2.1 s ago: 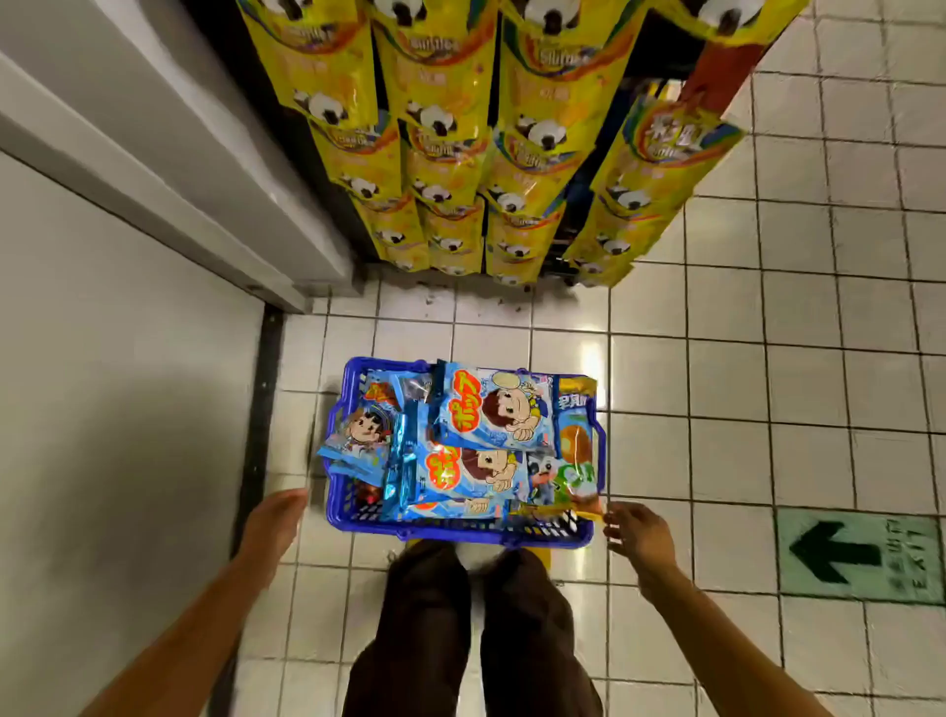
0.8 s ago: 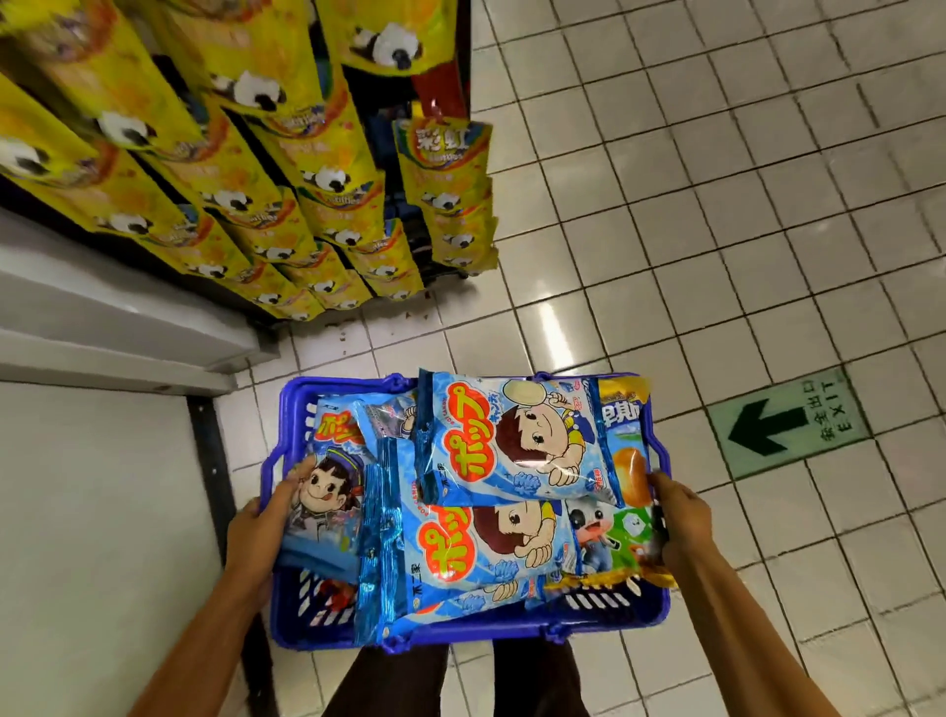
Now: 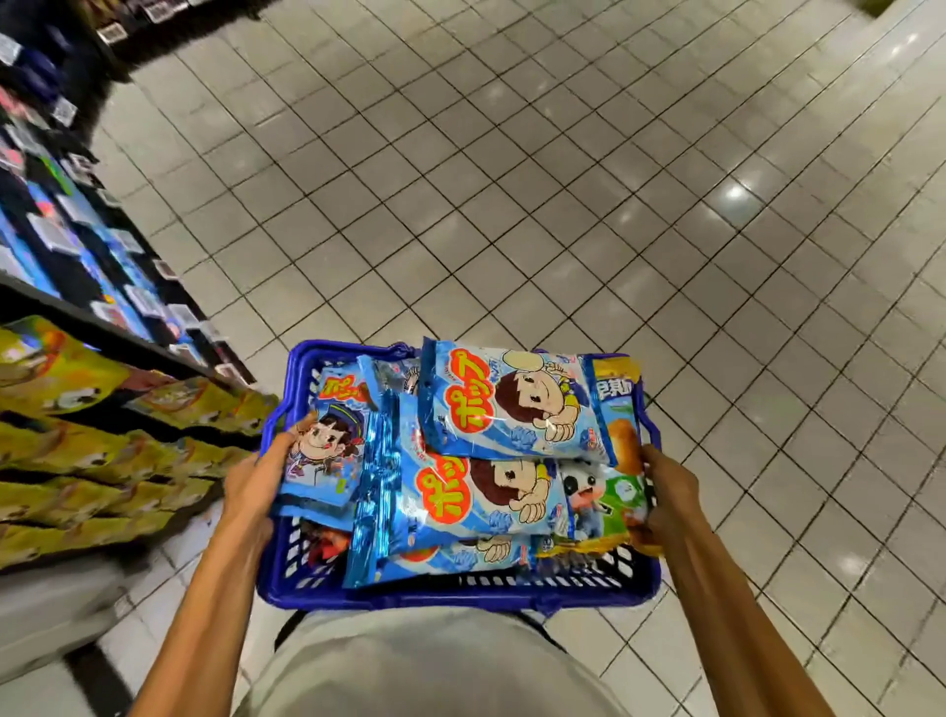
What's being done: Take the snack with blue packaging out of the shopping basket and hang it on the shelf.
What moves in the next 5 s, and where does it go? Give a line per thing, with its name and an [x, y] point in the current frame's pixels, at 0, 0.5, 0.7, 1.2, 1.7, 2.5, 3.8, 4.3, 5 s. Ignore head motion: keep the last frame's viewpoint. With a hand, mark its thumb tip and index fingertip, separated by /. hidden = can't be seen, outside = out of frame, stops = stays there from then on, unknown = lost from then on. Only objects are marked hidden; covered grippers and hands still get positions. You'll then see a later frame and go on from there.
blue plastic shopping basket: [461, 478] [536, 200] [577, 115] outside outside outside outside outside outside
left hand: [307, 428]/[308, 452] [407, 138]/[397, 162] [452, 69]/[444, 90] outside outside outside outside outside outside
right hand: [632, 449]/[629, 464] [688, 245]/[673, 270] [708, 171]/[699, 192] outside/[721, 7] outside outside outside outside outside

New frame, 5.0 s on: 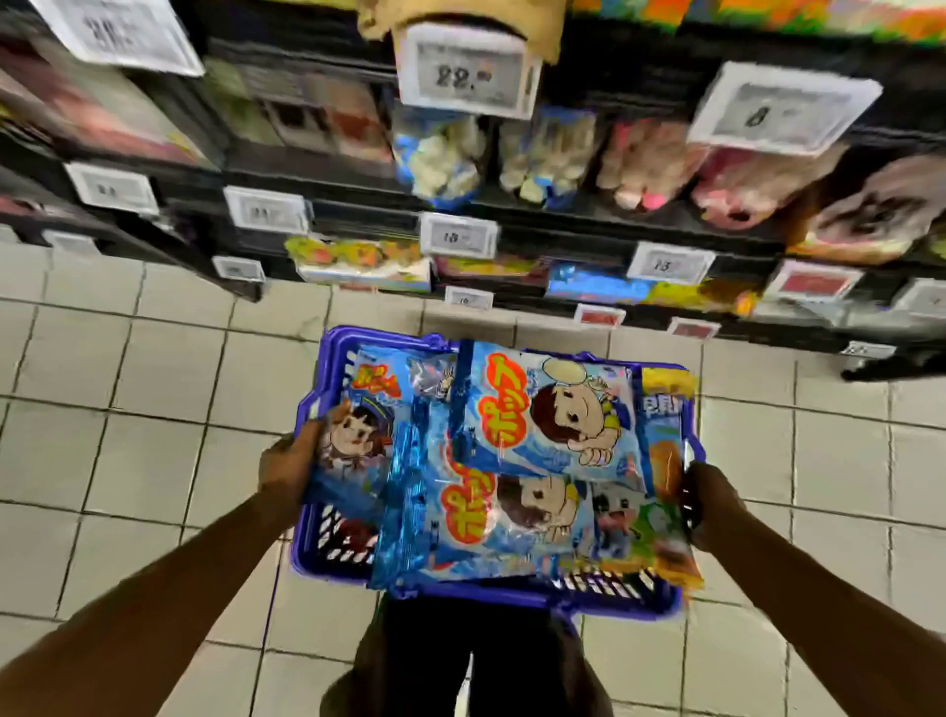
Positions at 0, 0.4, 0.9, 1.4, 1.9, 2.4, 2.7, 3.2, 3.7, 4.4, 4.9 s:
blue candy bag with cartoon boy: [550, 414] [550, 414] [538, 409] [544, 423] [573, 471] [673, 541] hidden hidden hidden hidden hidden
blue candy bag with cartoon boy: [500, 506] [500, 506] [500, 506] [495, 497] [487, 469] [519, 473] hidden hidden hidden hidden hidden
left hand: [327, 419]/[331, 441] [341, 413]/[339, 435] [348, 358]/[348, 362] [451, 415]/[433, 406] [473, 469]/[473, 472] [637, 430]/[664, 413] unknown
right hand: [681, 474]/[682, 481] [659, 470]/[664, 475] [576, 368]/[571, 356] [514, 408]/[536, 379] [551, 458]/[574, 431] [796, 581]/[770, 482] unknown

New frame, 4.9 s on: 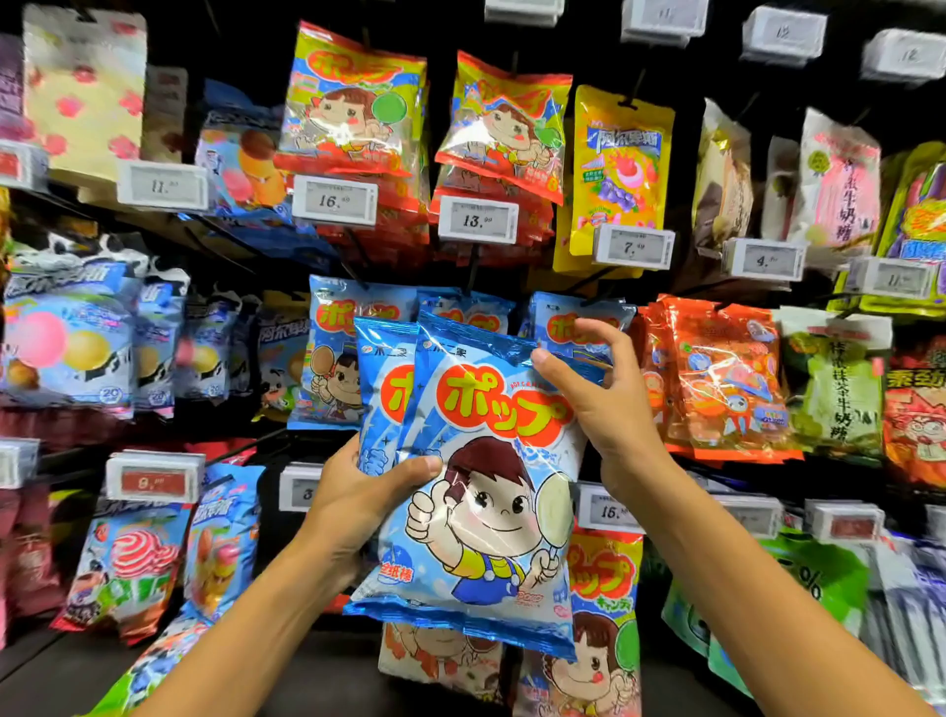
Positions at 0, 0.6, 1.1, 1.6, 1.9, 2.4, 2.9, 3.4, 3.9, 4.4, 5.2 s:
blue candy bag with cartoon boy: [480, 485] [452, 373] [459, 354] [468, 353] [471, 350] [466, 357] [459, 359] [462, 348] [462, 363] [456, 359] [501, 388]
blue candy bag with cartoon boy: [384, 407] [358, 312] [373, 305] [381, 315] [384, 315] [396, 323] [380, 327] [386, 314] [390, 336] [365, 363] [428, 357]
left hand: [442, 472]/[433, 439] [414, 354]/[399, 352] [427, 336]/[411, 345] [430, 336]/[418, 349] [433, 335]/[421, 346] [435, 348]/[425, 353] [424, 354]/[411, 349] [427, 336]/[411, 340] [428, 357]/[409, 362] [370, 347]/[351, 343] [417, 334]/[415, 342]
right hand: [533, 355]/[562, 332] [463, 272]/[474, 276] [469, 258]/[483, 264] [472, 262]/[494, 265] [479, 262]/[498, 263] [480, 256]/[487, 243] [461, 264]/[481, 258] [477, 262]/[491, 259] [476, 275]/[485, 273] [427, 350]/[432, 325] [477, 265]/[478, 287]

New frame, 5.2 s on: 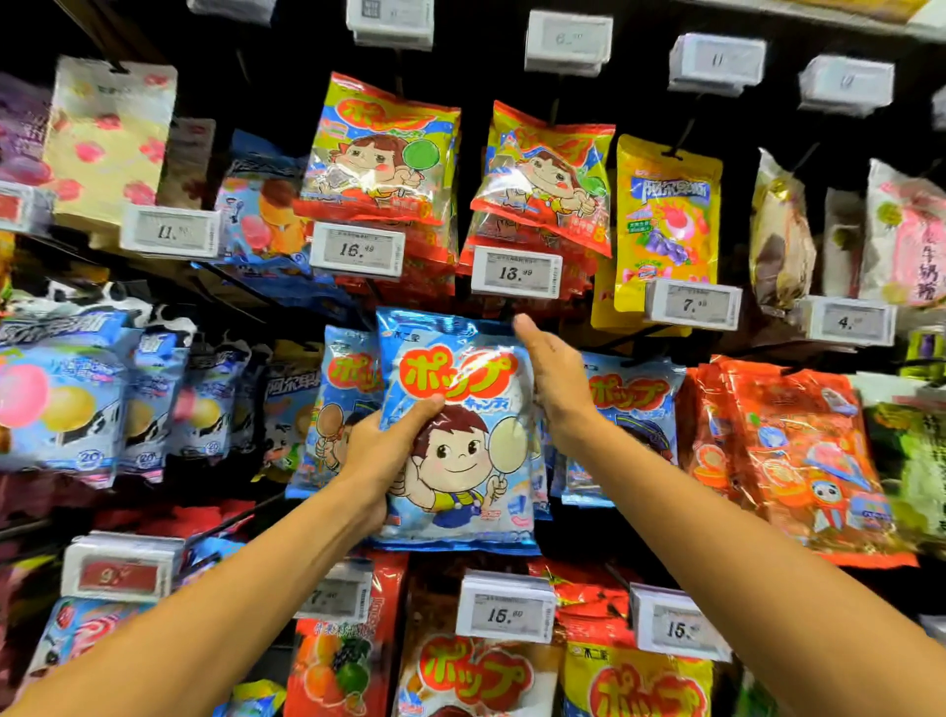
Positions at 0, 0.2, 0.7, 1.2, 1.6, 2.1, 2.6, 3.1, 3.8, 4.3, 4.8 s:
blue candy bag with cartoon boy: [458, 432] [497, 415] [506, 421] [499, 417] [499, 434] [488, 431] [503, 447] hidden hidden hidden hidden
left hand: [443, 399]/[439, 408] [480, 380]/[478, 393] [500, 382]/[491, 412] [501, 321]/[488, 337] [495, 343]/[479, 356] [482, 365]/[459, 382] [469, 452]/[436, 437] outside unknown
right hand: [513, 321]/[513, 345] [516, 322]/[531, 324] [519, 320]/[541, 324] [514, 324]/[532, 329] [507, 339]/[526, 340] [509, 350]/[521, 365] [543, 464]/[557, 452] outside unknown

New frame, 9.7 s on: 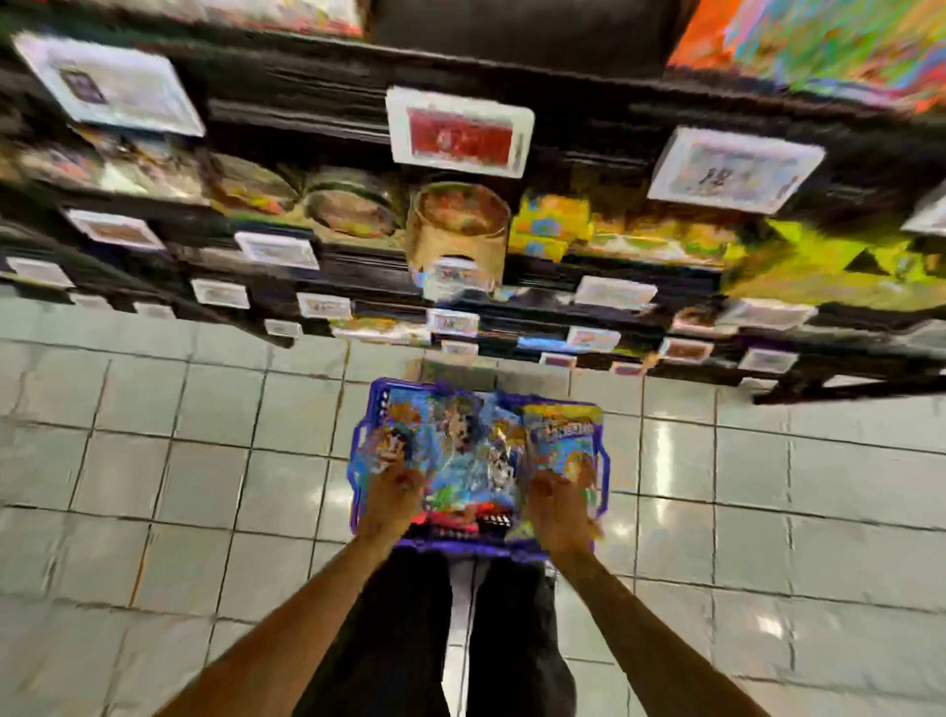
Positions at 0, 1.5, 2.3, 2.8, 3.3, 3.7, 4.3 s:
blue candy bag with cartoon girl in sailor hat: [390, 441] [399, 455] [501, 331] hidden hidden hidden hidden
blue candy bag with cartoon girl in sailor hat: [458, 429] [473, 473] [538, 452] outside hidden hidden hidden
left hand: [414, 484]/[421, 487] [389, 457]/[389, 462] [486, 373]/[487, 396] unknown
right hand: [531, 491]/[527, 486] [469, 480]/[472, 489] [572, 462]/[561, 463] unknown

